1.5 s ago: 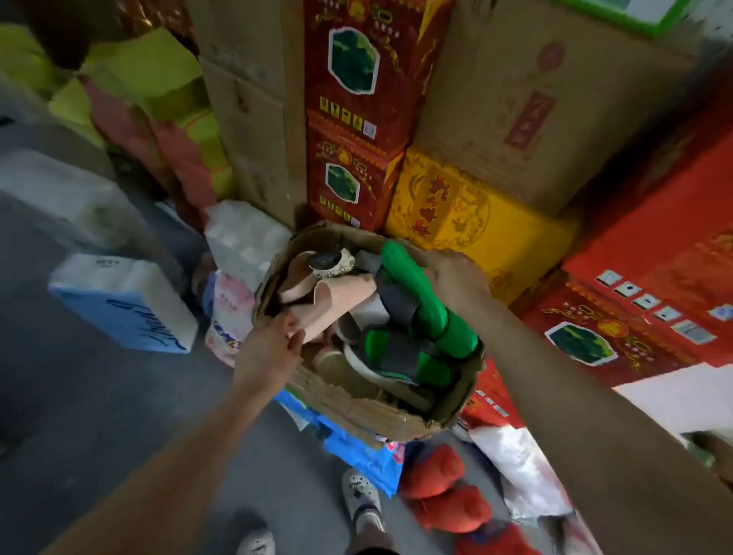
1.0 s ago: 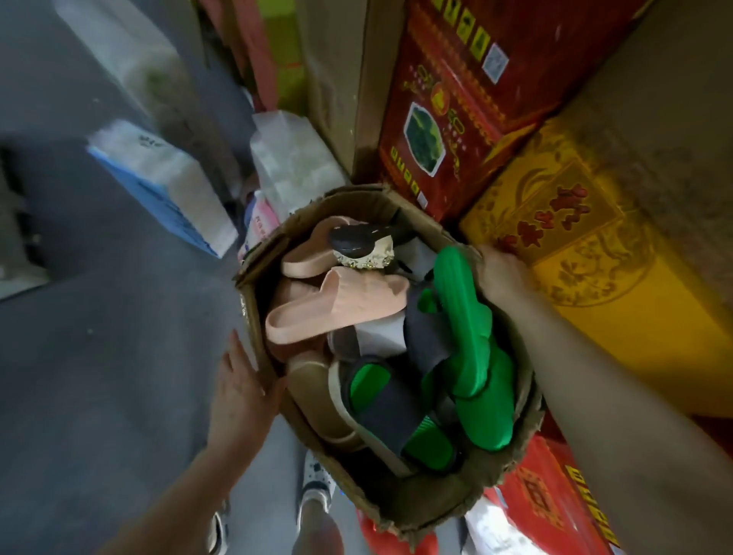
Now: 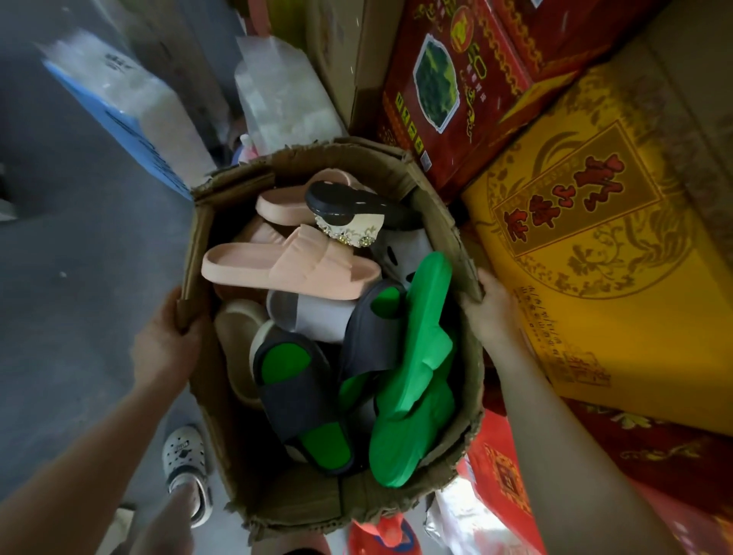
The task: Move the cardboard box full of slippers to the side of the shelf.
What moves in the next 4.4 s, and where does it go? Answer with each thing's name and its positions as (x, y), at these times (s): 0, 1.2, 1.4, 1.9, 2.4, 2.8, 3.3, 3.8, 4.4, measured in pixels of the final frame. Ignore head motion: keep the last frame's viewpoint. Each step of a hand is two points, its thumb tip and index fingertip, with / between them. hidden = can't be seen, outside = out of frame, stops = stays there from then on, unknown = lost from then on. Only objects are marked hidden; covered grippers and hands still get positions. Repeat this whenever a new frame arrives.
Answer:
worn cardboard box of plastic slides: (334, 335) outside outside hidden hidden hidden hidden hidden hidden
left hand: (209, 315)/(196, 288) outside outside unknown
right hand: (458, 296)/(468, 270) outside outside outside unknown

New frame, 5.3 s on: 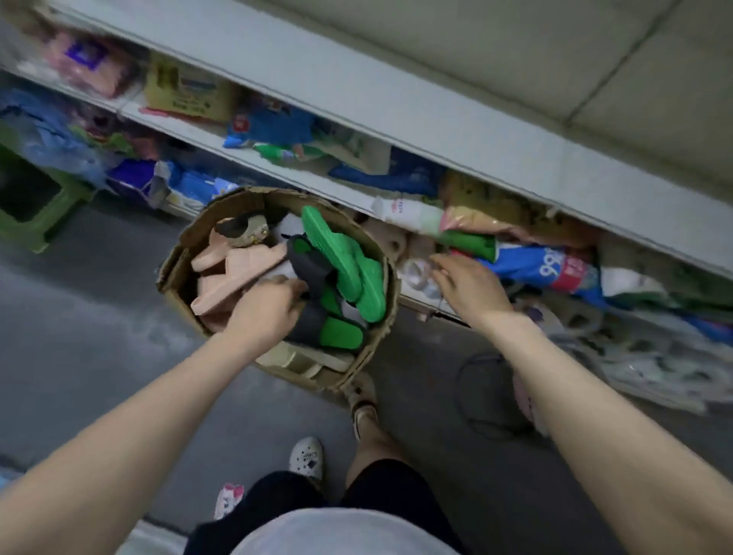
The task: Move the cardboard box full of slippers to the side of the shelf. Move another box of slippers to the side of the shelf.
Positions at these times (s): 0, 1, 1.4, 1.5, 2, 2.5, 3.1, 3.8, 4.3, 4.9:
left hand: (297, 305)/(304, 288) outside outside outside outside outside outside outside outside outside
right hand: (438, 272)/(434, 261) outside outside outside outside outside outside outside outside outside

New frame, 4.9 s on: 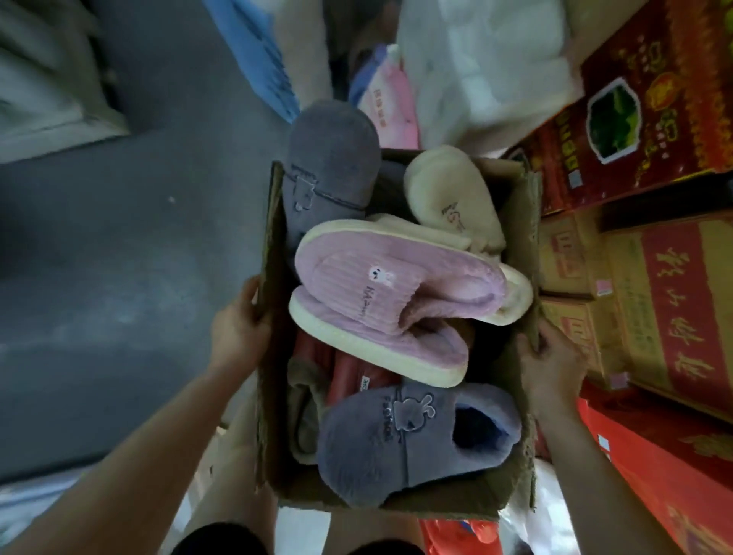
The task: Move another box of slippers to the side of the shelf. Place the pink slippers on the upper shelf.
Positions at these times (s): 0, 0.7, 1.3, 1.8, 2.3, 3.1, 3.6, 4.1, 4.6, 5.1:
cardboard box of plush slippers: (399, 332) (60, 340) outside outside outside outside outside outside stops
pink ribbed slipper: (399, 275) (399, 275) (399, 275) (399, 275) (399, 275) (399, 275) (399, 275) outside outside outside
pink ribbed slipper: (380, 343) (380, 343) (380, 343) (380, 343) (380, 343) (380, 343) (380, 343) outside outside outside
left hand: (272, 313)/(269, 279) outside outside outside outside outside outside outside outside outside
right hand: (523, 336)/(522, 330) (22, 231)/(61, 211) outside outside outside outside outside outside outside outside

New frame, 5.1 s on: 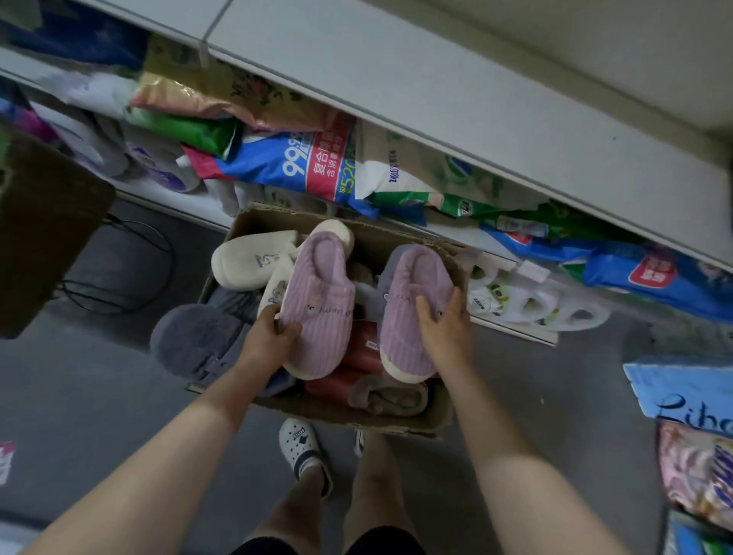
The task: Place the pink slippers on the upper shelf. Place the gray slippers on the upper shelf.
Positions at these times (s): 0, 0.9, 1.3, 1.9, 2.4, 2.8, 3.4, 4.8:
pink ribbed slipper: (317, 304) (328, 255) (455, 156) hidden hidden hidden hidden hidden
pink ribbed slipper: (413, 312) (471, 335) outside hidden hidden hidden hidden hidden
gray plush bunny slipper: (389, 272) (389, 272) (389, 272) hidden hidden hidden hidden (413, 312)
left hand: (298, 322)/(287, 306) (317, 306)/(302, 265) (537, 234)/(538, 140) unknown
right hand: (421, 296)/(453, 286) (479, 320)/(493, 288) outside unknown

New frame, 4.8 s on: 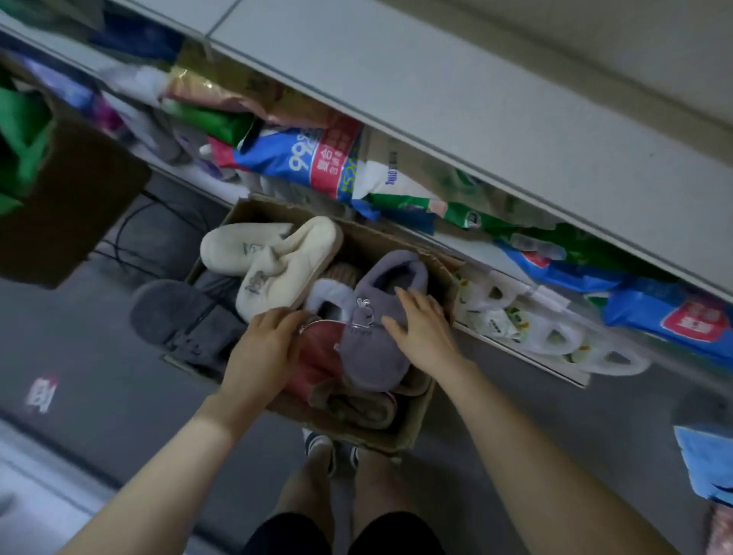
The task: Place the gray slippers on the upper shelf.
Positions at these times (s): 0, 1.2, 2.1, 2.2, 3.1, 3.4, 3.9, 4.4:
gray plush bunny slipper: (380, 320) (75, 244) (209, 281) (213, 282) (150, 217) hidden hidden hidden
gray plush bunny slipper: (189, 324) (189, 324) (311, 287) (317, 286) (313, 285) hidden hidden hidden
left hand: (302, 339)/(305, 315) (46, 292)/(16, 258) (183, 308)/(183, 273) (188, 312)/(186, 274) (111, 252)/(117, 189) unknown
right hand: (384, 315)/(399, 285) (210, 326)/(236, 305) (298, 309)/(320, 266) (300, 313)/(352, 285) (342, 322)/(380, 284) unknown

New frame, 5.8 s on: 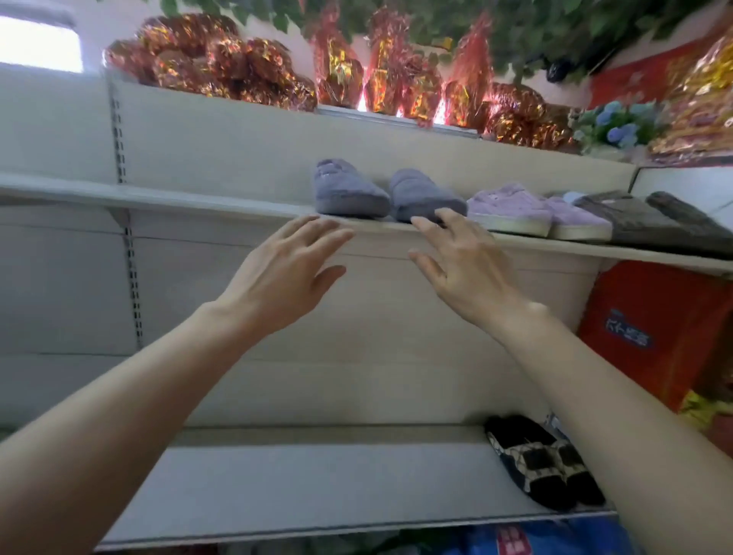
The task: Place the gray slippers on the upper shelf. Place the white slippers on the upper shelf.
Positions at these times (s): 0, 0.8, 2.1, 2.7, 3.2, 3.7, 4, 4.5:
white plush slipper: outside outside outside outside outside (4, 222) (100, 169) (123, 154)
white plush slipper: outside outside outside outside outside (197, 230) (209, 168) (194, 165)
left hand: (341, 265)/(344, 233) outside outside outside outside outside (38, 157)/(64, 169) (145, 179)/(130, 136)
right hand: (415, 250)/(420, 223) outside outside outside outside/(185, 546) (228, 212)/(217, 184) (239, 162)/(229, 163) (185, 188)/(210, 146)

